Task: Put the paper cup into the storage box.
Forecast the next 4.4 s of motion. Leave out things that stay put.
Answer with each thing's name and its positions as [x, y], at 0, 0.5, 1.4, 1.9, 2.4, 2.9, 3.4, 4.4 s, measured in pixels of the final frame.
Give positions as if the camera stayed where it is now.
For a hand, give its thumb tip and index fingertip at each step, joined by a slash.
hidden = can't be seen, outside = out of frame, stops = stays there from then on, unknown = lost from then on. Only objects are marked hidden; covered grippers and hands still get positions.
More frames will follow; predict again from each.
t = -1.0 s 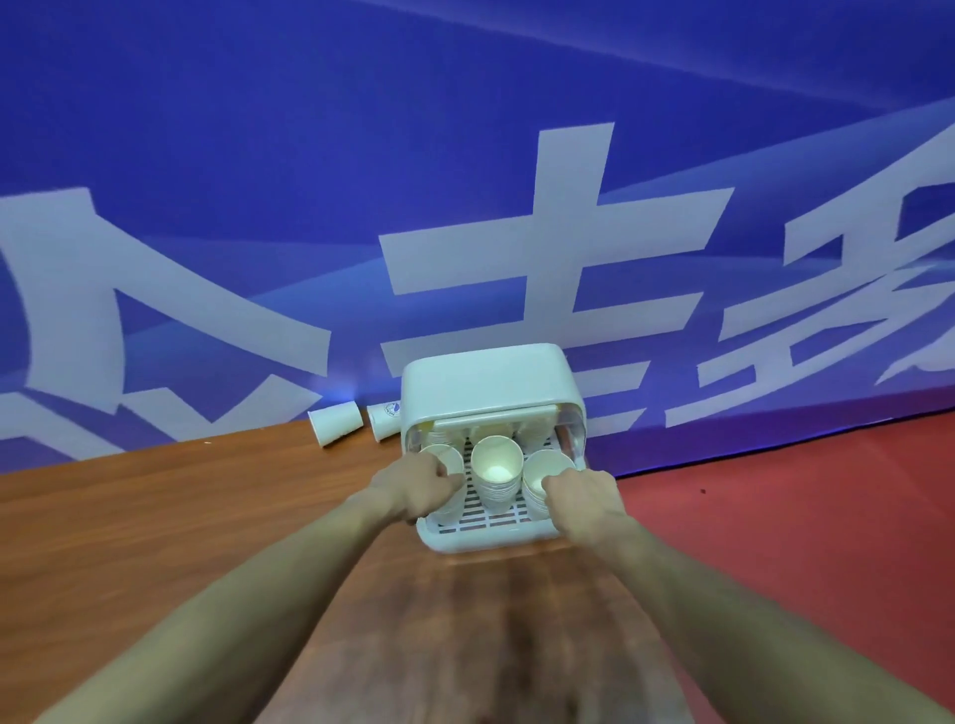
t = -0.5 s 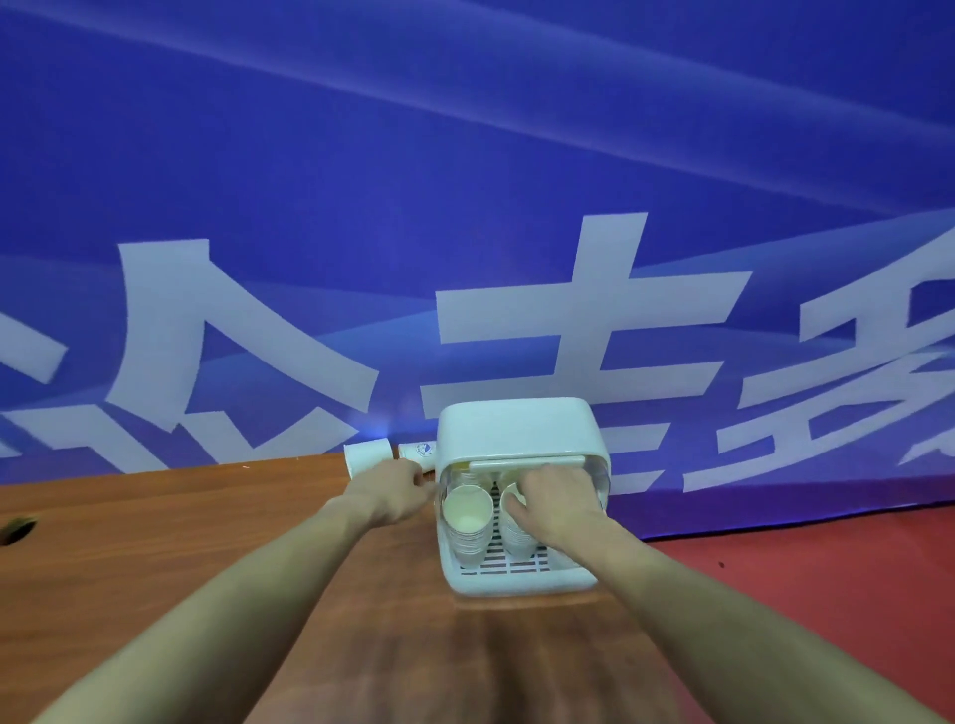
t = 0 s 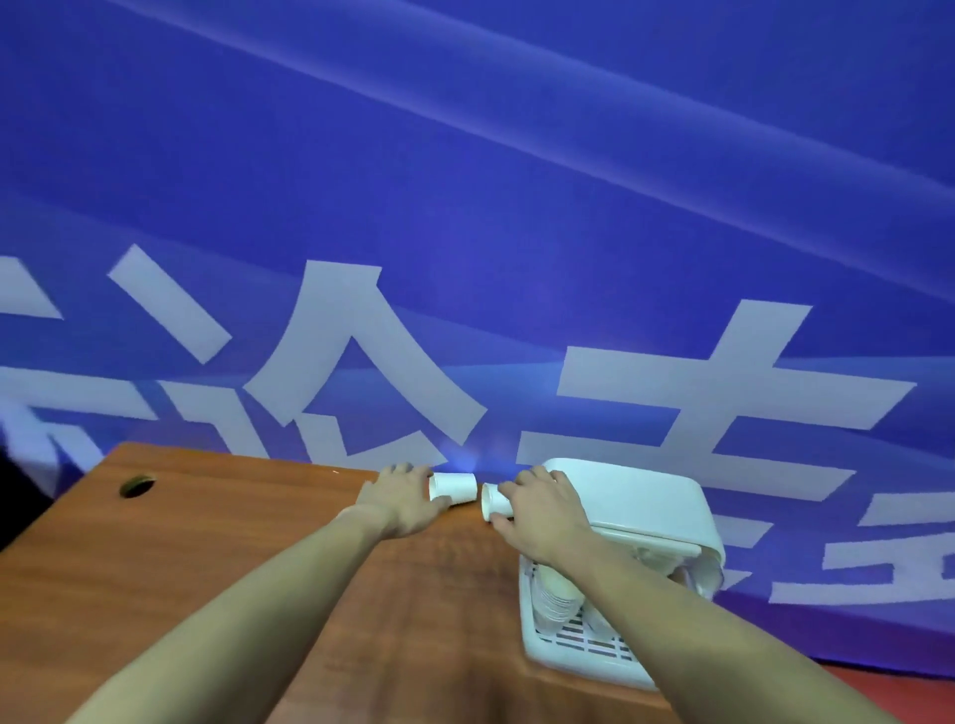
white paper cup: [452, 487] [452, 487] [460, 482] [421, 469] [466, 476] [632, 520] [698, 597] [640, 605]
white paper cup: [495, 502] [495, 502] [498, 498] [470, 488] [512, 498] [693, 540] [790, 630] [720, 593]
left hand: [450, 493]/[431, 468] [411, 503]/[399, 493] [443, 481]/[440, 488] [416, 463]/[410, 468] [466, 478]/[456, 483] [635, 524]/[618, 522] [707, 618]/[680, 613] [663, 603]/[659, 566]
right hand: [494, 509]/[504, 495] [469, 495]/[487, 490] [492, 490]/[498, 494] [488, 474]/[493, 475] [540, 488]/[549, 496] [736, 545]/[751, 563] [839, 643]/[859, 669] [758, 604]/[778, 624]

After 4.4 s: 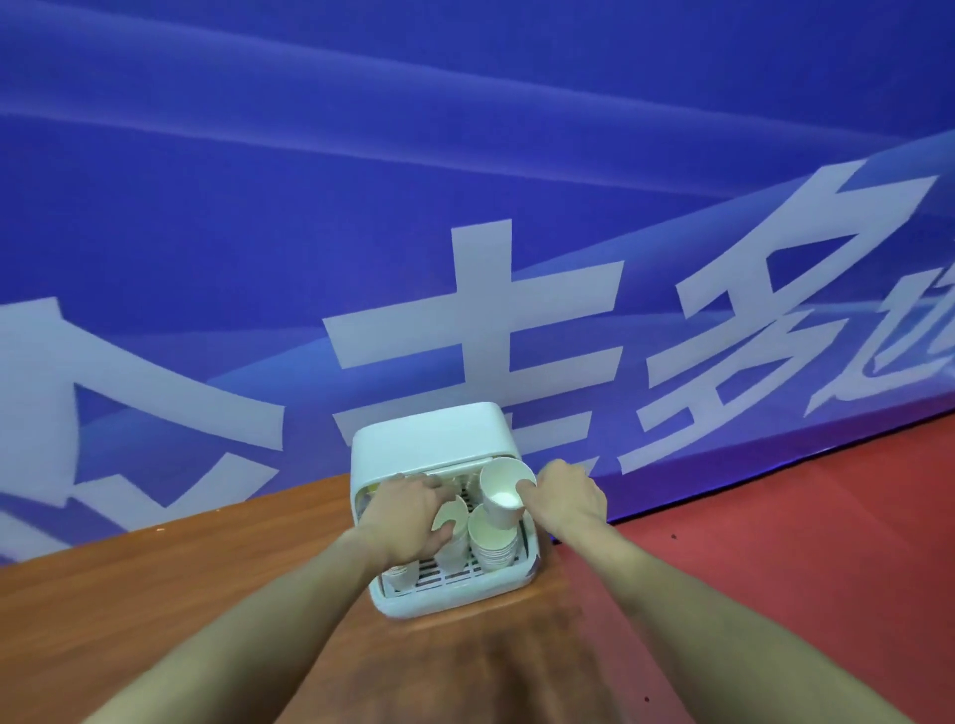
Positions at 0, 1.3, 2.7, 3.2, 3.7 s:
white paper cup: [504, 491] [491, 529] [496, 511] stops
left hand: [456, 520]/[456, 490] [454, 546]/[449, 570] [476, 577]/[492, 576] unknown
right hand: [529, 487]/[544, 497] [502, 518]/[514, 517] [522, 528]/[517, 549] [456, 575]/[452, 537] [450, 577]/[443, 573]

